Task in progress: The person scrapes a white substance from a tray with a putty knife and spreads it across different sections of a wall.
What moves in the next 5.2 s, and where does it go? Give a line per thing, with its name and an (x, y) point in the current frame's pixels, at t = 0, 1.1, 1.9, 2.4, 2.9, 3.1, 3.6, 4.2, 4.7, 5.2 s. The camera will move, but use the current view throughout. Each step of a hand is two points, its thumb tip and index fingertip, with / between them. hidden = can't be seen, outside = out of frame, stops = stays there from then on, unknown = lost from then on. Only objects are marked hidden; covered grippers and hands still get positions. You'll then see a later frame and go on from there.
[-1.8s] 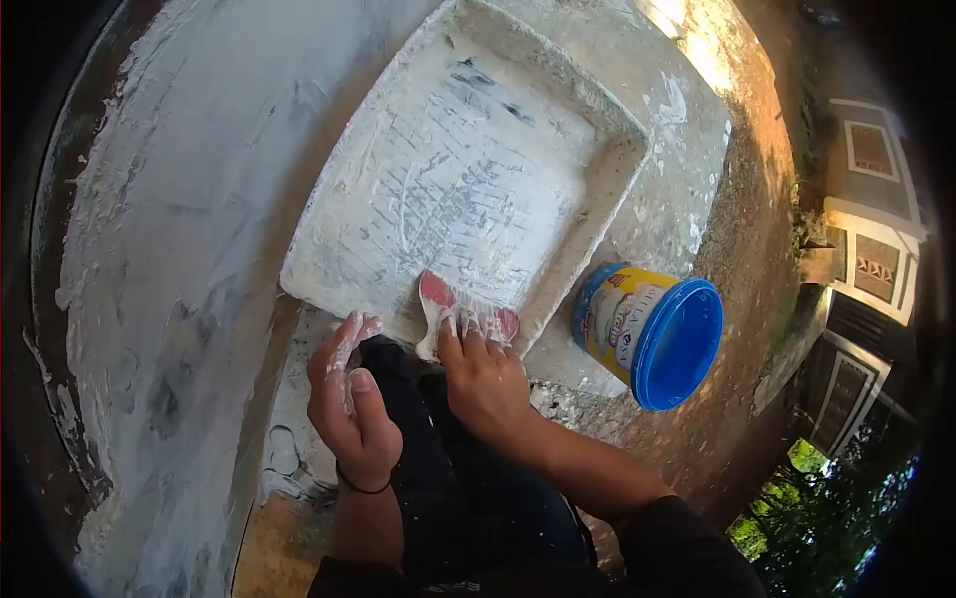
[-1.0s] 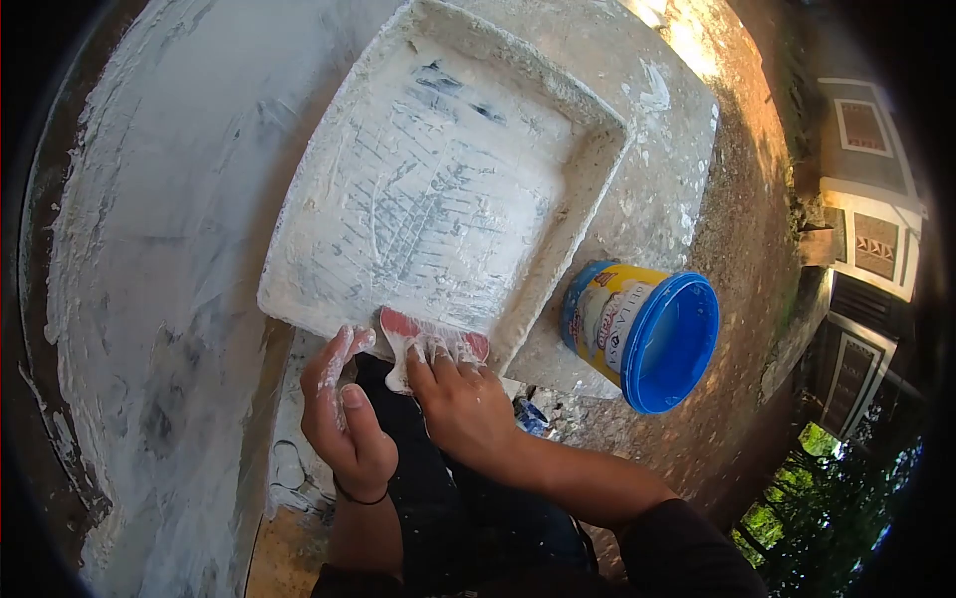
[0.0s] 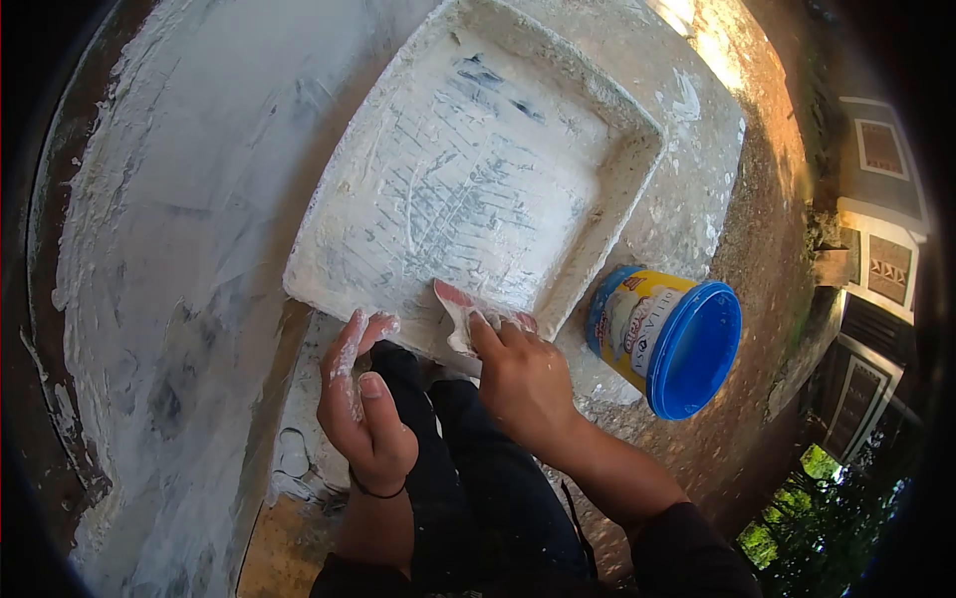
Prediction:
red putty knife coated in white plaster: (476, 320) (448, 316) (452, 404) outside hidden hidden hidden hidden hidden hidden
left hand: (368, 374)/(358, 316) (358, 373)/(343, 314) (310, 502)/(284, 454) outside unknown
right hand: (485, 360)/(478, 318) (480, 337)/(454, 312) (497, 398)/(465, 371) outside unknown

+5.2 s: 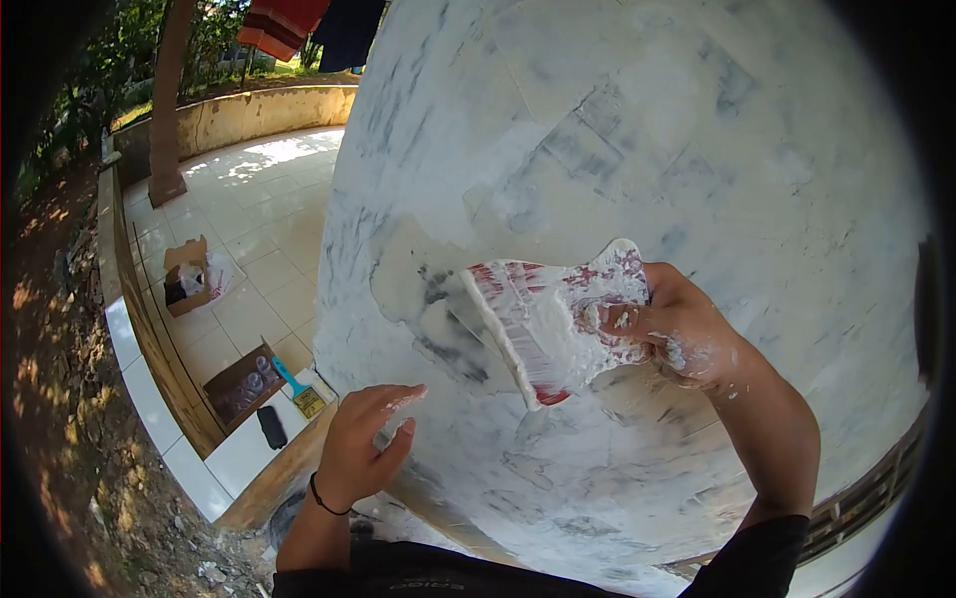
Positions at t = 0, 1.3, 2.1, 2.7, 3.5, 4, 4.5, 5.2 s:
red putty knife coated in white plaster: (550, 321) (386, 150) (375, 103) (391, 121) (372, 106) (388, 128) (406, 123) (343, 100)
left hand: (409, 423)/(418, 394) (306, 237)/(315, 206) (312, 160)/(302, 111) (300, 177)/(297, 132) (280, 190)/(275, 143) (293, 192)/(293, 146) unknown
right hand: (597, 315)/(573, 304) (411, 190)/(385, 176) (394, 130)/(379, 117) (407, 152)/(398, 131) (394, 132)/(379, 115) (404, 158)/(387, 138) (425, 156)/(409, 134) (356, 70)/(343, 75)

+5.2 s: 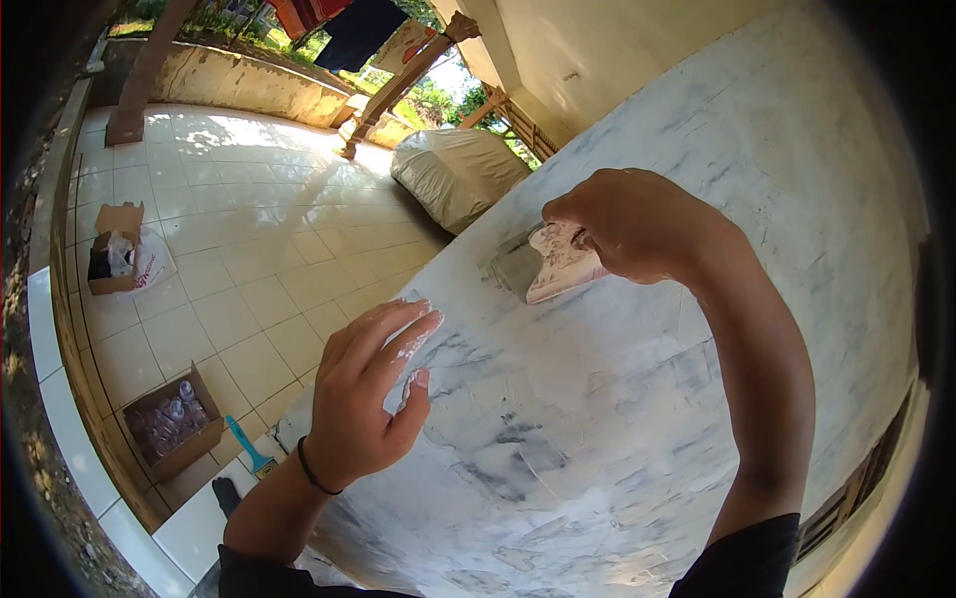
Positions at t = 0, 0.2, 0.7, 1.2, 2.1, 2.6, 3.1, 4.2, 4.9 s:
red putty knife coated in white plaster: (565, 260) (555, 250) (567, 269) (547, 256) (555, 263) (552, 259) (552, 259) (549, 253) (554, 290)
left hand: (410, 375)/(432, 321) (390, 375)/(408, 320) (412, 372)/(435, 328) unknown
right hand: (607, 244)/(575, 224) (601, 244)/(572, 224) (595, 331)/(573, 298) (569, 318)/(552, 287) (578, 327)/(562, 292) (571, 317)/(558, 282) (574, 311)/(562, 295) (563, 311)/(549, 272) (575, 360)/(559, 318)

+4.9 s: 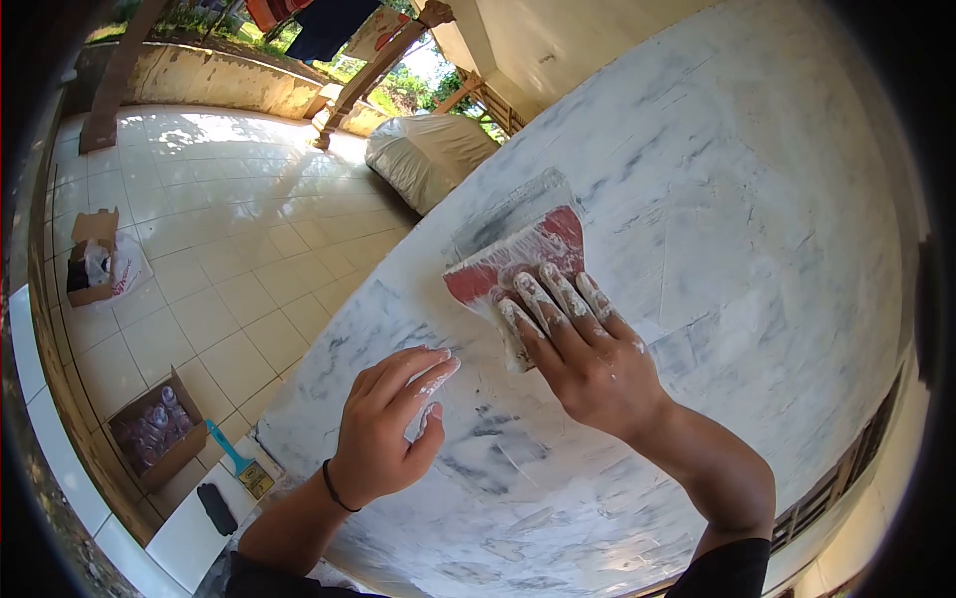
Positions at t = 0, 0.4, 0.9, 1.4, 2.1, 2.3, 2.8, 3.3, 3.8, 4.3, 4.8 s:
red putty knife coated in white plaster: (521, 277) (531, 263) (574, 267) (513, 233) (533, 269) (485, 260) (653, 168) (445, 297) (648, 157) (436, 286) (663, 172)
left hand: (425, 410)/(452, 369) (422, 401)/(440, 358) (390, 375)/(411, 331) (382, 377)/(400, 334) (386, 390)/(404, 346) (378, 399)/(395, 352) (395, 397)/(416, 359) (346, 407)/(361, 351) (351, 397)/(370, 347) (325, 404)/(340, 350) (346, 400)/(366, 354)
right hand: (547, 352)/(528, 306) (556, 329)/(539, 290) (597, 329)/(580, 288) (536, 298)/(520, 258) (560, 263)/(565, 242) (512, 248)/(529, 231) (674, 161)/(674, 157) (413, 335)/(420, 313) (666, 181)/(668, 184) (430, 334)/(437, 310) (682, 180)/(682, 185)

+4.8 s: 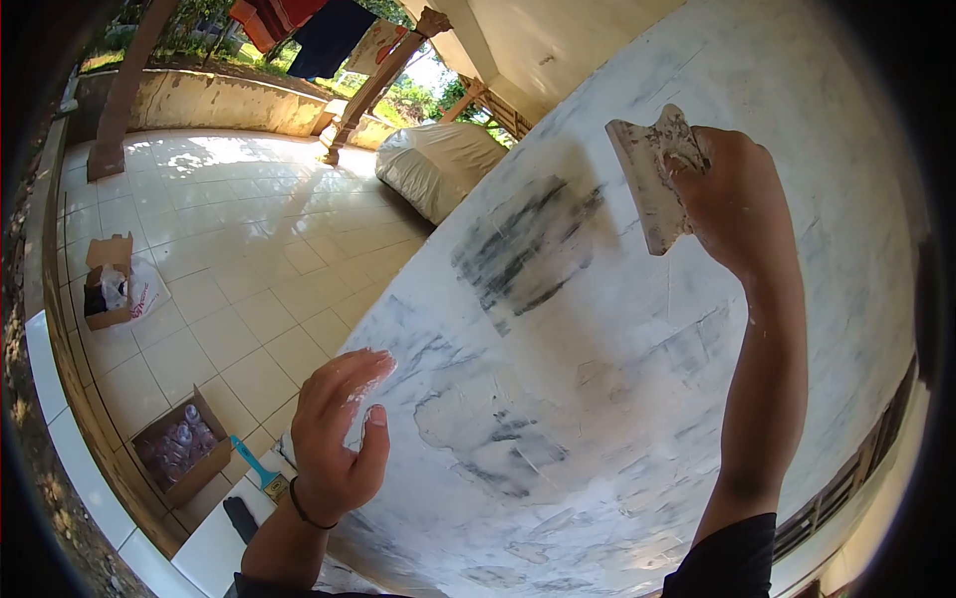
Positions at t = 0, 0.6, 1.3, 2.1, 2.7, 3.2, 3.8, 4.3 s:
red putty knife coated in white plaster: (657, 173) (436, 309) (539, 254) (560, 261) (455, 336) (541, 253) (513, 271) (443, 381)
left hand: (365, 410)/(382, 367) (327, 426)/(335, 379) (361, 434)/(374, 389) (326, 461)/(336, 414) (339, 444)/(354, 406) (330, 449)/(345, 408) (348, 428)/(365, 392) (303, 457)/(315, 419)
right hand: (676, 180)/(677, 184) (459, 335)/(465, 328) (500, 295)/(508, 263) (593, 247)/(596, 230) (424, 372)/(431, 355) (579, 243)/(582, 231) (471, 314)/(481, 292) (470, 386)/(470, 379)

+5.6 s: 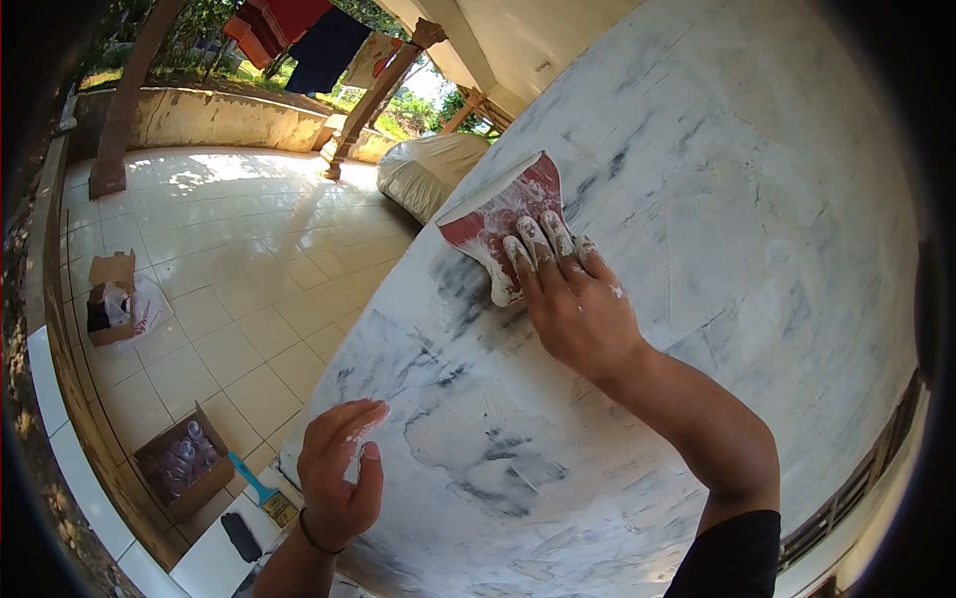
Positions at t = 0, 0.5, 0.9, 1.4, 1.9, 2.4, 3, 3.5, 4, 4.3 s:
red putty knife coated in white plaster: (509, 224) (554, 331) (500, 363) (635, 123) (419, 396) (551, 472) (580, 537) outside outside outside
left hand: (366, 443)/(378, 413) (347, 447)/(360, 410) (361, 467)/(377, 433) (351, 458)/(371, 425) (336, 480)/(353, 441) (426, 491)/(445, 459) (559, 454)/(574, 460) (628, 522)/(627, 529) (619, 536)/(614, 542) (618, 542)/(613, 548)
right hand: (545, 296)/(524, 250) (578, 399)/(565, 362) (544, 365)/(548, 355) (667, 157)/(668, 153) (398, 432)/(400, 412) (577, 479)/(571, 469) (593, 550)/(581, 550) outside outside outside

